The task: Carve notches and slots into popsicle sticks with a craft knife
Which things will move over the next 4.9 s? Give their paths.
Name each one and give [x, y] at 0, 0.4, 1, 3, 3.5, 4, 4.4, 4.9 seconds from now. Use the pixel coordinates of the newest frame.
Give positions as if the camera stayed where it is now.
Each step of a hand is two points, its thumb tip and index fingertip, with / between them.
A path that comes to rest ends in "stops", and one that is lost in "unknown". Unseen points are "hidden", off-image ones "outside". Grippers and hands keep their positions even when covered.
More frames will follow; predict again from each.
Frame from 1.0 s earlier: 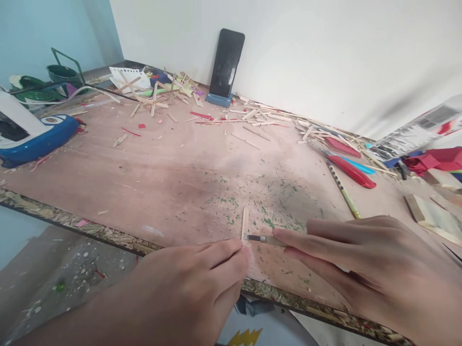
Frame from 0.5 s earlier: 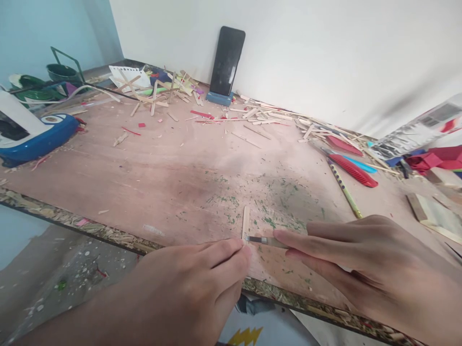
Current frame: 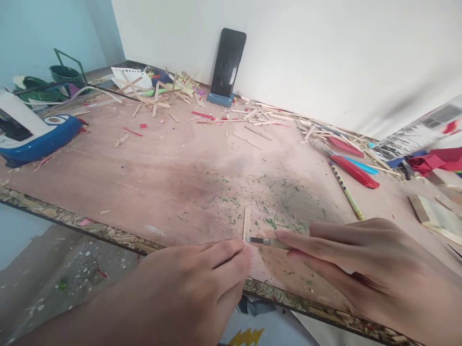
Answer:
craft knife with olive handle: [309, 250] [309, 250] [307, 250] hidden [355, 256] [378, 271] [399, 284] [387, 281]
wooden popsicle stick: [246, 238] [246, 238] [245, 238] [248, 243] [241, 238] [248, 254] [260, 263] [262, 259]
left hand: [240, 281]/[255, 268] [239, 284]/[255, 270] [240, 283]/[253, 271] [263, 304]/[253, 273] [219, 244]/[246, 258] [226, 239]/[243, 254] [257, 258]/[260, 251] [271, 285]/[271, 247]

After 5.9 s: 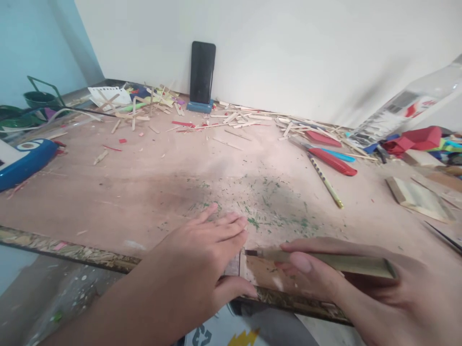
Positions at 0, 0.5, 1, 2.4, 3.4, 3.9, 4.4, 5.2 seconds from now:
craft knife with olive handle: [320, 260] [315, 251] [320, 259] [318, 254] [316, 253] [316, 253] stops
right hand: [280, 254]/[276, 249] [288, 242]/[282, 243] [288, 258]/[278, 245] [282, 247]/[277, 243] [284, 245]/[279, 247] [286, 244]/[280, 248] [283, 245]/[275, 242] [288, 242]/[283, 242]

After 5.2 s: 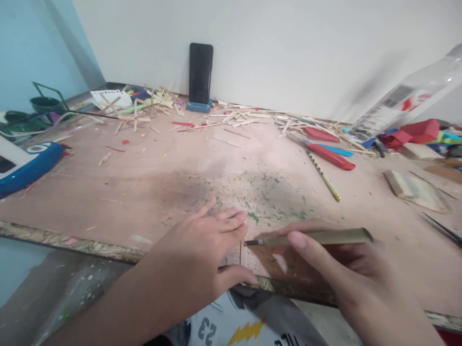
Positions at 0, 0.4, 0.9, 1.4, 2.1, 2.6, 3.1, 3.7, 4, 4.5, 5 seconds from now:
craft knife with olive handle: [309, 238] [309, 238] [307, 241] [312, 239] [312, 240] [310, 241] [309, 241] [319, 238] [325, 240] [311, 246] [315, 254]
wooden popsicle stick: [243, 248] [243, 247] [242, 248] [243, 247] [244, 247] [244, 247] [242, 248] [239, 248] [241, 237] [237, 237] [239, 242]
left hand: [256, 277]/[251, 228] [256, 277]/[251, 228] [257, 278]/[252, 229] [257, 278]/[250, 228] [258, 279]/[251, 229] [258, 278]/[251, 230] [255, 277]/[250, 227] [218, 228]/[242, 228] [227, 229]/[226, 237] [219, 235]/[231, 247] [216, 243]/[232, 259]
right hand: [285, 231]/[281, 233] [286, 229]/[279, 234] [282, 241]/[271, 232] [290, 238]/[281, 236] [288, 234]/[277, 237] [287, 239]/[278, 238] [280, 235]/[275, 236] [293, 232]/[284, 236] [298, 227]/[288, 232] [276, 245]/[274, 242] [270, 247]/[265, 243]

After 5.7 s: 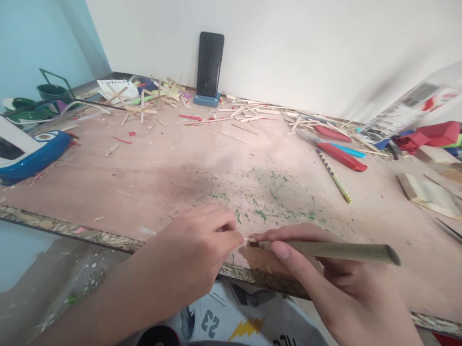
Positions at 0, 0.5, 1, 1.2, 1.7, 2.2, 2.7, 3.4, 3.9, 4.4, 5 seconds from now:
craft knife with olive handle: [323, 250] [321, 253] [321, 259] [324, 249] [322, 249] [325, 263] [321, 251] [321, 255] [324, 245] [322, 250] [316, 248]
left hand: [227, 242]/[243, 253] [227, 241]/[240, 257] [230, 241]/[243, 256] [229, 242]/[244, 256] [225, 243]/[248, 252] [227, 239]/[234, 261] [225, 240]/[229, 261] [226, 240]/[232, 261] [225, 239]/[232, 259] [224, 238]/[236, 255] [227, 237]/[237, 255]
right hand: [275, 240]/[268, 239] [265, 245]/[258, 246] [261, 250]/[261, 252] [270, 243]/[271, 244] [268, 241]/[267, 244] [261, 247]/[256, 251] [267, 243]/[264, 243] [264, 242]/[261, 247] [268, 239]/[265, 244] [265, 242]/[262, 243] [262, 242]/[262, 248]

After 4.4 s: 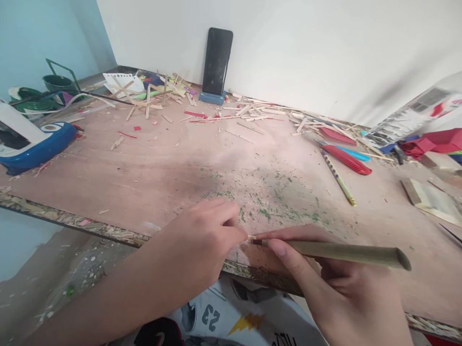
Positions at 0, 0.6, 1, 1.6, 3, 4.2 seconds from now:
craft knife with olive handle: [330, 251] [325, 248] [332, 245] [362, 260] [347, 247] [339, 242]
wooden popsicle stick: [250, 237] [250, 237] [250, 237] [248, 244] [265, 243] [263, 250]
left hand: [228, 236]/[240, 254] [231, 235]/[241, 253] [227, 236]/[236, 254] [234, 238]/[250, 244] [270, 313]/[279, 261] [259, 288]/[279, 265]
right hand: [272, 241]/[268, 242] [270, 241]/[269, 247] [275, 234]/[274, 240] [293, 243]/[294, 242] [307, 238]/[300, 236] [299, 240]/[295, 236]

